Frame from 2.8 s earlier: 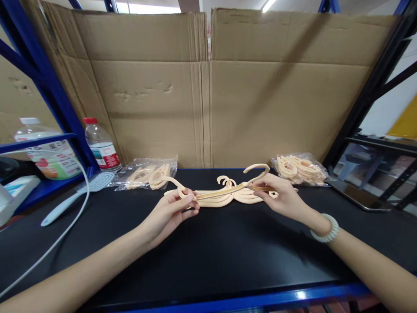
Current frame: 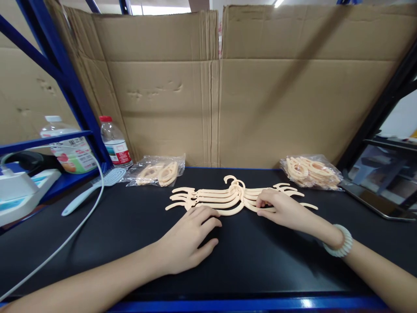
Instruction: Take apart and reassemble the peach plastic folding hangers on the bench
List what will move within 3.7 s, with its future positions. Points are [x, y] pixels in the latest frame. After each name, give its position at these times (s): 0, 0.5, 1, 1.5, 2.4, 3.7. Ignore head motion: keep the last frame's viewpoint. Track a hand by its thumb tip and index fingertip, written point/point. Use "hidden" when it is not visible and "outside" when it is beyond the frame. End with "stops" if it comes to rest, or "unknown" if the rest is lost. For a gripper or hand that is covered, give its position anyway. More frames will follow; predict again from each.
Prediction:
peach plastic folding hanger: [241, 204] [241, 205] [241, 204] [237, 196] [234, 186] [234, 186]
stack of peach plastic hangers: [235, 194] [235, 194] [235, 194] [232, 187] [230, 179] [230, 178]
left hand: [214, 240]/[224, 232] [214, 239]/[224, 231] [218, 237]/[224, 209] [217, 228]/[217, 200] [207, 202]/[212, 192] [205, 201]/[210, 200]
right hand: [259, 209]/[260, 212] [259, 208]/[257, 203] [257, 208]/[251, 192] [251, 200]/[247, 186] [250, 191]/[246, 180] [262, 192]/[255, 189]

